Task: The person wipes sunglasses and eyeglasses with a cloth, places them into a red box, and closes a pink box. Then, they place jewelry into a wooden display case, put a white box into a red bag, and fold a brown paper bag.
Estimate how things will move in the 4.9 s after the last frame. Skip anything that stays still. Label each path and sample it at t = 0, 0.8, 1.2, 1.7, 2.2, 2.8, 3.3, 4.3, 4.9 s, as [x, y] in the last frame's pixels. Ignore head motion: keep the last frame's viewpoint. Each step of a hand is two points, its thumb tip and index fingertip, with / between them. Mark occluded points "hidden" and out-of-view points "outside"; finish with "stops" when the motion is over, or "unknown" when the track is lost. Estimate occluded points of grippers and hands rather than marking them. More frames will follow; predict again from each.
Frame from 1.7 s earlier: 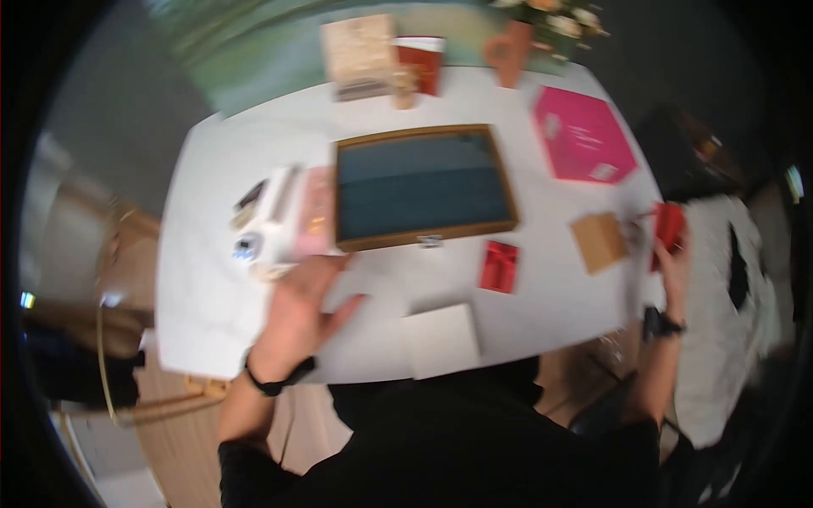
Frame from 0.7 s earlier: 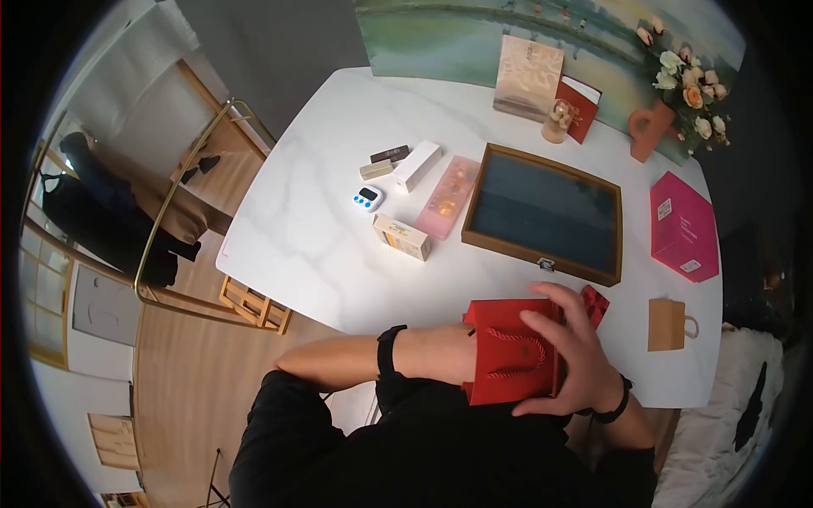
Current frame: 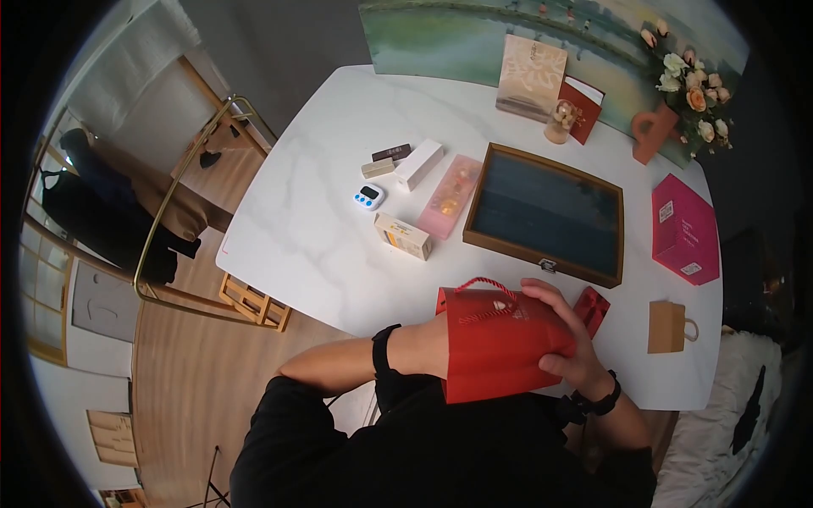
red gift bag: [502, 343] [530, 339] [472, 276] [481, 297] [490, 328] [469, 321] [494, 309] [675, 283] [675, 271]
white square box: [594, 349] [594, 349] [537, 352] [536, 364] [507, 269] [502, 300] [495, 308] [682, 270] [682, 260]
left hand: [509, 379]/[543, 352] [468, 380]/[479, 352] [430, 312]/[435, 304] [444, 327]/[459, 316] [446, 327]/[460, 311] [450, 327]/[455, 311] [460, 332]/[457, 296] [474, 348]/[493, 294] [508, 354]/[532, 313]
right hand: [538, 371]/[526, 288] [580, 316]/[528, 295] [533, 348]/[544, 316] [547, 370]/[553, 339] [526, 311]/[545, 261] [519, 336]/[527, 269] [491, 352]/[520, 283] [666, 314]/[690, 271] [677, 292]/[687, 261]

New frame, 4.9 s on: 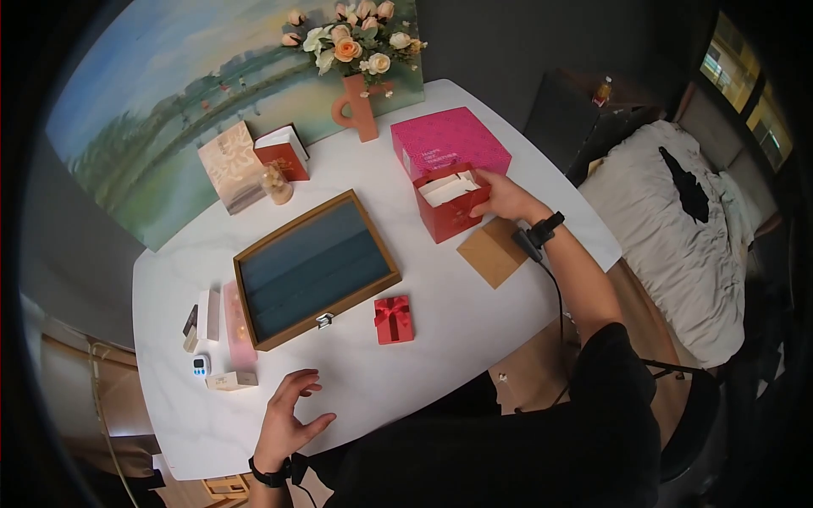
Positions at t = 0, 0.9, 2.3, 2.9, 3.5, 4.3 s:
red gift bag: [451, 203] [450, 200] [469, 207] [458, 213] stops
white square box: [448, 189] [448, 188] [468, 197] [459, 201] stops
brown paper bag: [493, 253] [493, 253] [493, 253] [503, 254] [430, 364] [350, 380]
left hand: [333, 418]/[318, 380] [450, 227]/[420, 172] [462, 242]/[415, 193] [392, 407]/[390, 377] [315, 427]/[304, 396] [300, 399]/[274, 365]
right hand: [471, 217]/[459, 182] [486, 144]/[482, 148] [496, 200]/[480, 202] [506, 273]/[515, 252] [453, 389]/[449, 380] [372, 389]/[351, 367]

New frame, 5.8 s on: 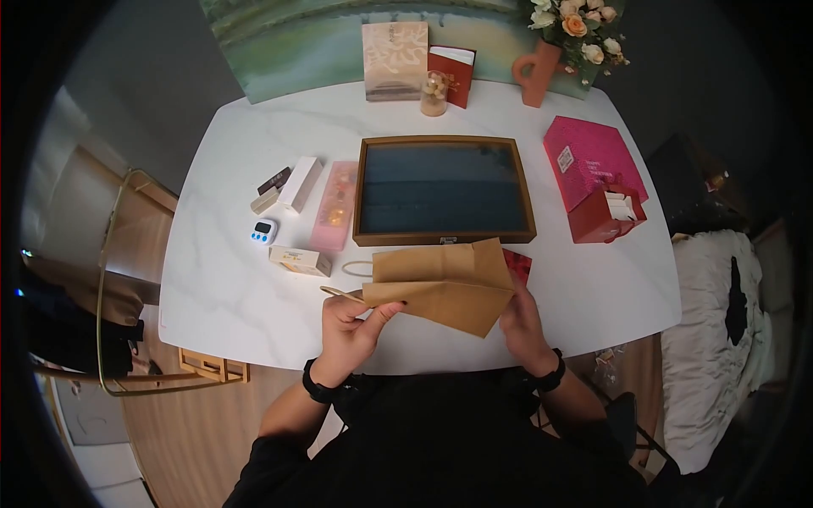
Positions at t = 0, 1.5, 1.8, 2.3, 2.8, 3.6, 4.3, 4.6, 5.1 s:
brown paper bag: [441, 286] [482, 299] [457, 304] [445, 293] [422, 325] [414, 344] [431, 314] [429, 303] [414, 295]
small red gift box with bow: [517, 265] [517, 265] [517, 265] [517, 265] [517, 265] [517, 265] [517, 265] [517, 265] [504, 277]
left hand: [399, 303]/[398, 296] [436, 364]/[446, 354] [443, 337]/[462, 310] [445, 332]/[462, 300] [439, 350]/[456, 317] [422, 343]/[447, 314] [394, 355]/[407, 340] [414, 372]/[417, 344] [391, 353]/[397, 346]
right hand: [486, 314]/[488, 266] [493, 311]/[498, 243] [470, 331]/[469, 269] [468, 309]/[465, 272] [446, 313]/[442, 288] [444, 304]/[425, 300] [481, 287]/[447, 285] [482, 282]/[447, 281] [493, 294]/[513, 253]

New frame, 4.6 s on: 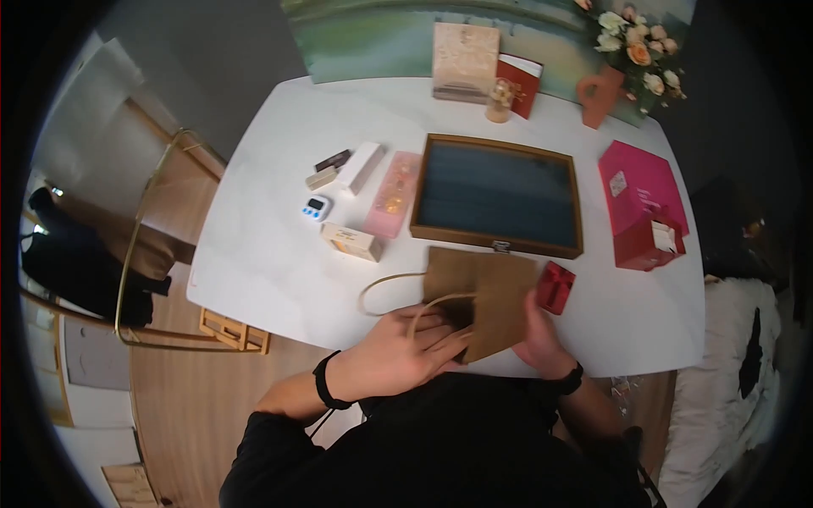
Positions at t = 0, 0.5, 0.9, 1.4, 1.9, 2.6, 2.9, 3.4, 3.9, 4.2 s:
brown paper bag: [479, 301] [467, 291] [460, 294] [456, 305] [454, 297] [463, 280] [462, 284] [470, 289] [475, 289] [474, 295]
small red gift box with bow: [554, 287] [550, 288] [546, 291] [490, 322] [462, 314] [459, 309] [454, 311] [458, 312] [459, 294] [473, 305]
left hand: [458, 365]/[467, 337] [435, 345]/[442, 338] [446, 350]/[436, 342] [445, 349]/[455, 342] [441, 348]/[456, 341] [447, 349]/[449, 300] [442, 327]/[448, 261] [451, 337]/[454, 275] [454, 328]/[448, 276] [455, 330]/[449, 278]
right hand: [529, 289]/[495, 283] [536, 303]/[561, 266] [535, 315]/[558, 264] [495, 352]/[475, 306] [468, 332]/[485, 310] [465, 338]/[476, 315] [454, 343]/[471, 318] [458, 346]/[463, 313] [447, 323]/[447, 290] [459, 297]/[459, 294]

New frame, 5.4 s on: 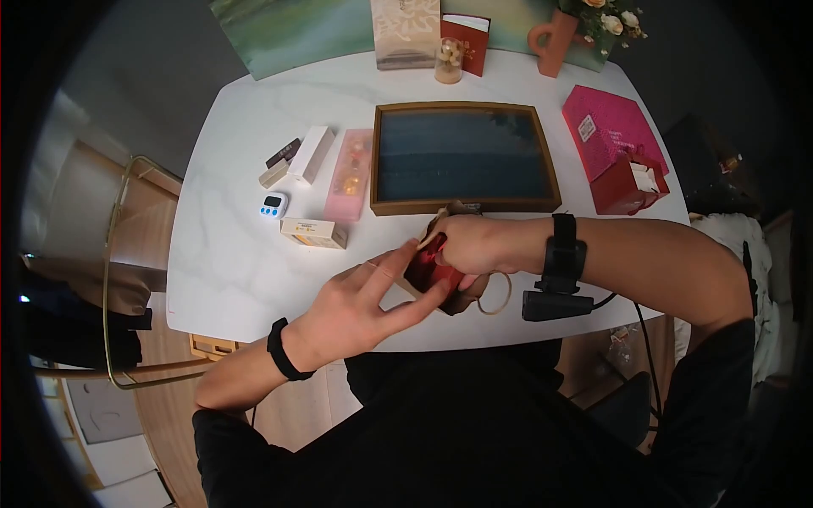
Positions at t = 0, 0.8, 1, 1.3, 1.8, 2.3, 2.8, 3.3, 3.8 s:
brown paper bag: [450, 269] [439, 261] [439, 260] [437, 260] [432, 256] [437, 258] [439, 270] [467, 277] [460, 289]
small red gift box with bow: [433, 267] [437, 267] [437, 269] [434, 275] [425, 287] stops
pair of small dark and beige cosmetic boxes: [280, 163] [280, 163] [280, 163] [280, 163] [280, 163] [282, 160] [265, 129] [453, 267] hidden
left hand: [412, 304]/[424, 274] [388, 293]/[399, 279] [388, 291]/[398, 278] [386, 289]/[396, 277] [344, 230]/[338, 223] [278, 180]/[274, 155] [274, 143]/[258, 134] [466, 299]/[448, 229] [451, 296]/[456, 270]
right hand: [436, 260]/[434, 261] [454, 251]/[453, 249] [448, 255]/[450, 250] [440, 270]/[445, 263] [514, 258]/[481, 229] [485, 300]/[471, 253] [479, 296]/[469, 272] [475, 319]/[472, 310] [467, 342]/[460, 333]

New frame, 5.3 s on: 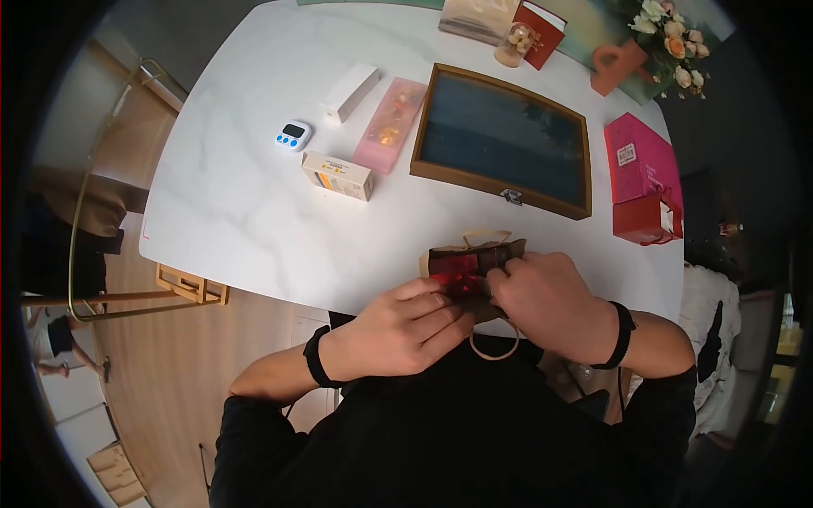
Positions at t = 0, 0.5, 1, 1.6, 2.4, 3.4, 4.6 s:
brown paper bag: [474, 277] [466, 273] [474, 273] [484, 274] [497, 284] [464, 276] [678, 254]
pair of small dark and beige cosmetic boxes: [492, 260] [487, 268] [501, 267] [517, 271] hidden hidden hidden
long white carton: [351, 93] [351, 93] [351, 93] [361, 91] [488, 278] [482, 273] [688, 244]
left hand: [460, 332]/[463, 316] [441, 322]/[455, 310] [423, 295]/[416, 272] [354, 98]/[335, 85] [444, 300]/[463, 259] [439, 314]/[444, 236] [458, 307]/[475, 254]
right hand: [509, 298]/[510, 291] [518, 286]/[507, 279] [519, 295]/[499, 280] [513, 337]/[520, 298] [502, 334]/[505, 323] [491, 314]/[505, 239] [683, 269]/[700, 240]

